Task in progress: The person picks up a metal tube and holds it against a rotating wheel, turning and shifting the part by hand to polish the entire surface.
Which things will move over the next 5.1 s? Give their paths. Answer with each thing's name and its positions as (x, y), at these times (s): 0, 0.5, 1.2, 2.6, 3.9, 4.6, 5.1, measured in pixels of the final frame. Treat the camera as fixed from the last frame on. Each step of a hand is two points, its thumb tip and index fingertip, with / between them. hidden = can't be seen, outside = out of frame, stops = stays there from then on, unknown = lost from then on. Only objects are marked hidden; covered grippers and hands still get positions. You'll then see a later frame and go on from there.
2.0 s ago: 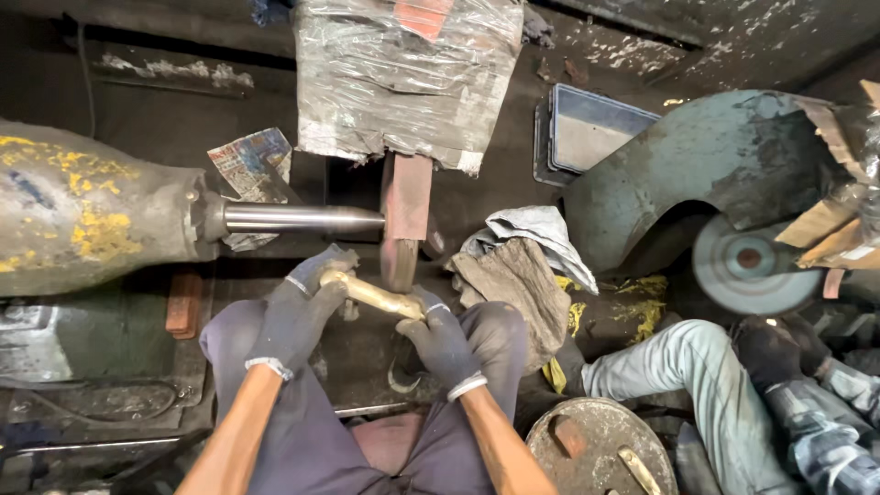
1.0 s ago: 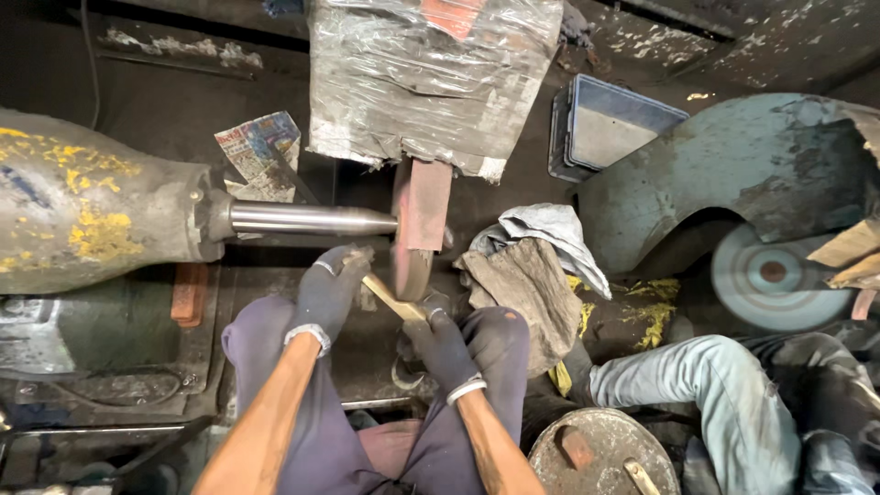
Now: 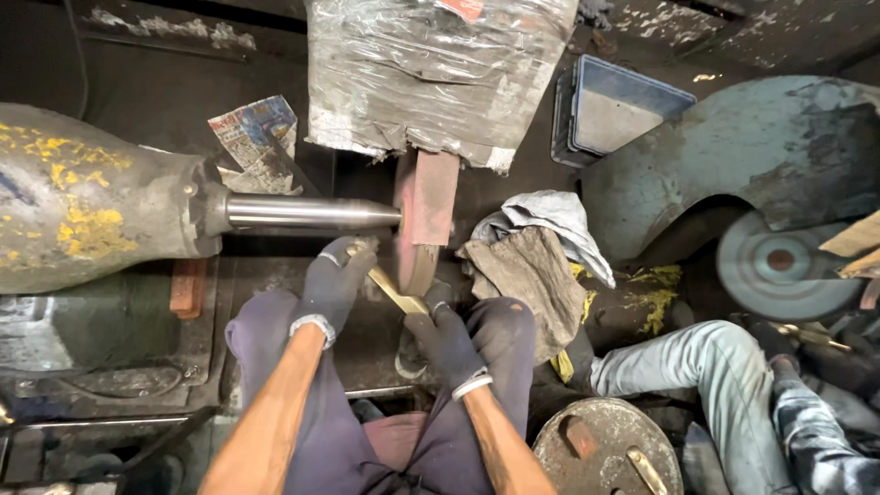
brass tube handle: (390, 287) (386, 298) (390, 282) (482, 433) (387, 292) (399, 305) (424, 356)
orange-brown polishing compound block: (577, 437) (577, 437) (577, 437) (577, 437) (404, 315) (519, 346) (539, 387)
left hand: (372, 253)/(375, 246) (356, 292)/(361, 259) (378, 246)/(380, 248) (454, 442)/(456, 398) (363, 301)/(359, 277) (364, 313)/(367, 290) (373, 364)/(382, 336)
right hand: (410, 318)/(410, 324) (413, 332)/(419, 301) (410, 314)/(406, 320) (523, 470)/(544, 422) (404, 312)/(391, 314) (540, 361)/(523, 354) (554, 416)/(563, 401)

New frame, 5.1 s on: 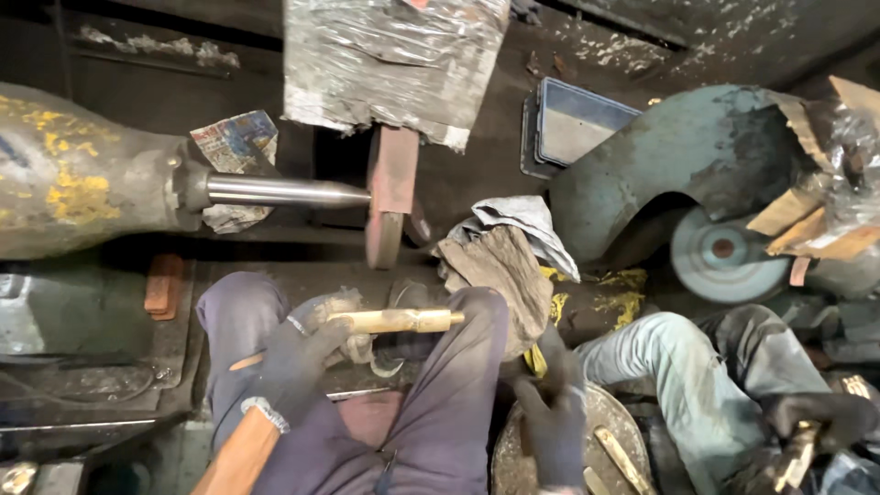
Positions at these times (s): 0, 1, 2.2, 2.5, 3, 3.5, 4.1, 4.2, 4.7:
brass tube handle: (392, 320) (374, 280) (373, 276) (383, 277) (375, 279) (374, 282) (416, 348) (422, 367) (422, 364)
orange-brown polishing compound block: (504, 361) (539, 438) stops
left hand: (343, 325)/(352, 304) (343, 286)/(350, 268) (345, 283)/(343, 268) (359, 280)/(367, 276) (349, 280)/(349, 268) (350, 283)/(344, 266) (346, 331)/(363, 307) (356, 341)/(370, 309) (360, 329)/(387, 316)
right hand: (519, 386)/(528, 375) (414, 276)/(406, 264) (417, 266)/(406, 259) (422, 266)/(412, 260) (411, 263)/(403, 262) (411, 266)/(404, 263) (451, 387)/(460, 350) (453, 418)/(463, 367) (444, 414)/(459, 365)

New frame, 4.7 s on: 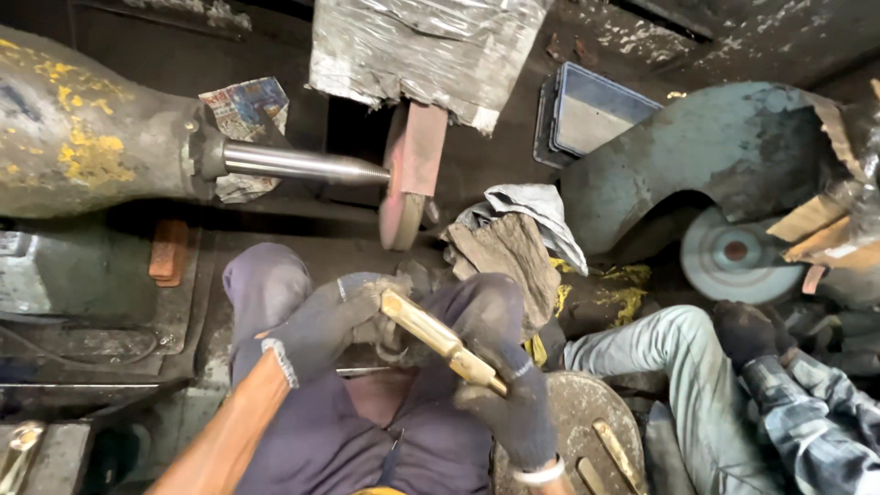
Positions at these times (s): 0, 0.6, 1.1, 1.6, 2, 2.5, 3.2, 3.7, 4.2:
brass tube handle: (439, 340) (418, 262) (405, 258) (407, 261) (409, 260) (405, 257) (403, 258) (418, 362) (464, 385)
left hand: (378, 302)/(404, 291) (372, 252)/(390, 254) (363, 246)/(379, 243) (368, 244)/(384, 246) (367, 242)/(381, 244) (367, 239)/(380, 244) (363, 241)/(373, 251) (408, 288)/(432, 279) (398, 314)/(429, 301)
right hand: (458, 389)/(475, 343) (455, 268)/(452, 252) (435, 254)/(433, 245) (439, 254)/(430, 249) (441, 249)/(430, 249) (436, 244)/(431, 236) (425, 249)/(419, 243) (439, 401)/(411, 381) (436, 412)/(442, 361)

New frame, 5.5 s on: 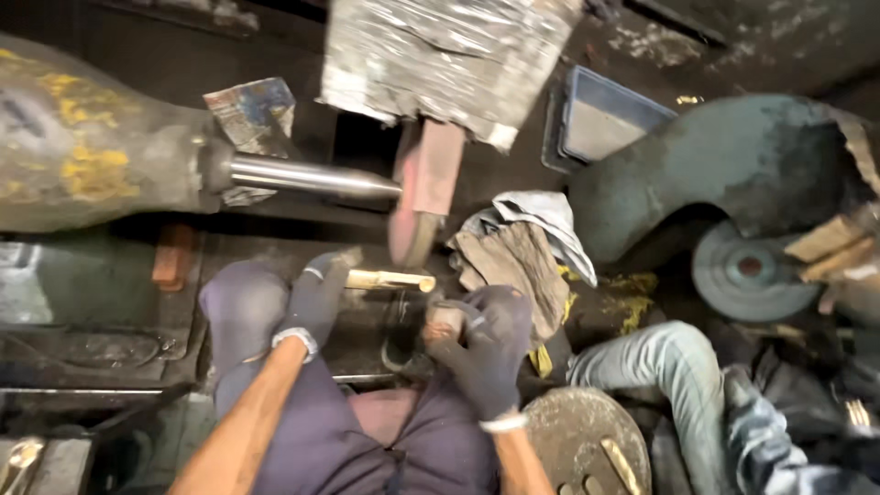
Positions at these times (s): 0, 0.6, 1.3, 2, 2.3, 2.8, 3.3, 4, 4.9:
brass tube handle: (385, 281) (381, 273) (403, 306) (406, 312) (401, 283) (392, 275) (388, 277) (384, 276) (393, 276)
orange-brown polishing compound block: (443, 325) (395, 290) (576, 411) (547, 424) stops
left hand: (343, 262)/(355, 254) (343, 261)/(358, 249) (351, 280)/(371, 272) (354, 283)/(380, 294) (354, 262)/(367, 267) (346, 254)/(363, 258) (341, 253)/(358, 258) (334, 245)/(354, 257) (348, 245)/(358, 261)
right hand: (434, 341)/(438, 310) (384, 296)/(382, 284) (557, 404)/(577, 400) (446, 337)/(456, 302) (441, 302)/(447, 281) (428, 294)/(432, 278) (424, 291)/(426, 277) (426, 304)/(418, 287) (433, 297)/(428, 290)

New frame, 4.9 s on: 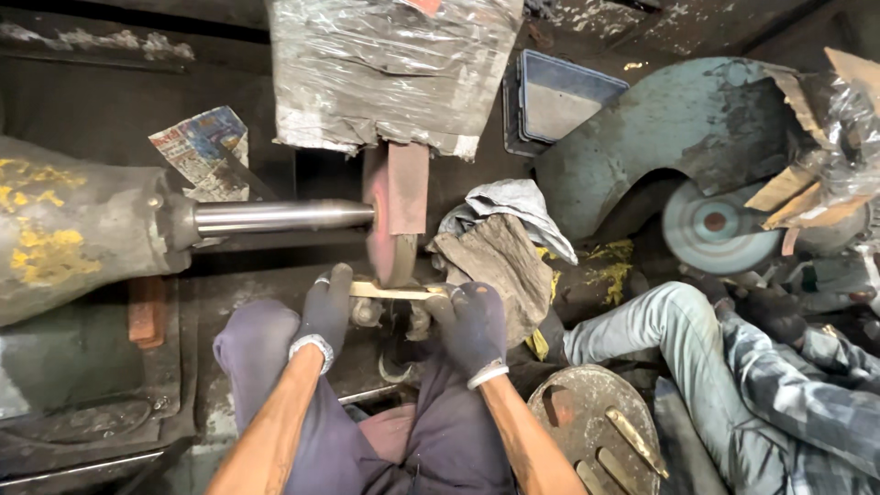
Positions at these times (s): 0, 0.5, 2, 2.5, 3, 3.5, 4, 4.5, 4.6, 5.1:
brass tube handle: (393, 292) (389, 291) (389, 361) (369, 305) (386, 295) (374, 299) (376, 295) (369, 297) stops
left hand: (342, 268)/(354, 280) (339, 265)/(349, 281) (331, 393)/(328, 339) (331, 322)/(334, 291) (357, 302)/(361, 279) (345, 295)/(335, 271) (346, 286)/(335, 272) (330, 298)/(327, 287) (323, 306)/(318, 292) (329, 301)/(324, 297)
right hand: (437, 307)/(430, 300) (431, 317)/(420, 302) (449, 359)/(446, 335) (404, 308)/(392, 293) (418, 297)/(405, 287) (403, 299)/(391, 287) (404, 294)/(390, 285) (405, 292)/(389, 289) (403, 295)/(393, 289) (397, 297)/(388, 298)

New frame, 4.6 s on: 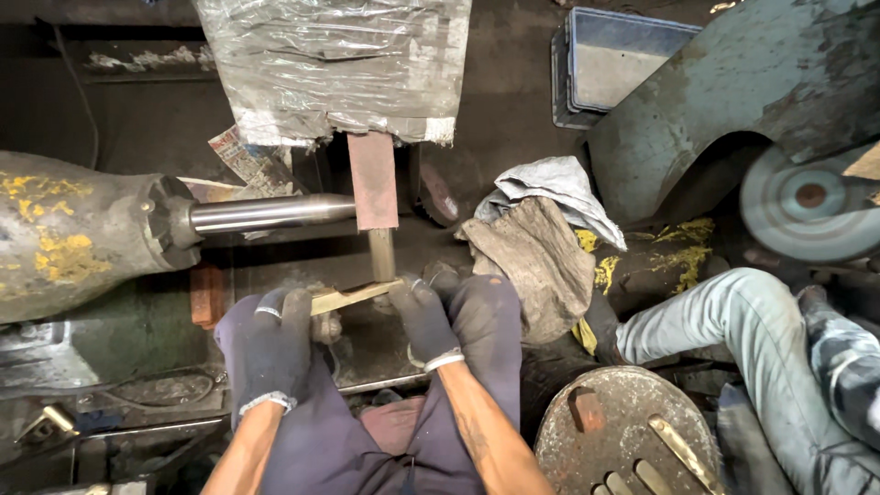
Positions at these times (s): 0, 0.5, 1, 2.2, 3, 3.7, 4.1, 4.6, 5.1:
brass tube handle: (352, 296) (349, 294) (354, 291) (404, 444) (402, 317) (386, 342) (383, 435) (378, 356) (389, 317)
left hand: (299, 305)/(300, 290) (300, 300)/(304, 295) (311, 293)/(306, 287) (372, 373)/(406, 354) (369, 290)/(385, 288) (361, 292)/(380, 291) (363, 365)/(391, 342) (369, 304)/(391, 304) (383, 287)/(393, 278)
right hand: (396, 292)/(388, 285) (392, 293)/(385, 294) (397, 291)/(388, 296) outside/(376, 446) (392, 327)/(387, 321) (371, 370)/(352, 350) outside/(360, 428) (373, 370)/(346, 351) (380, 312)/(357, 305)

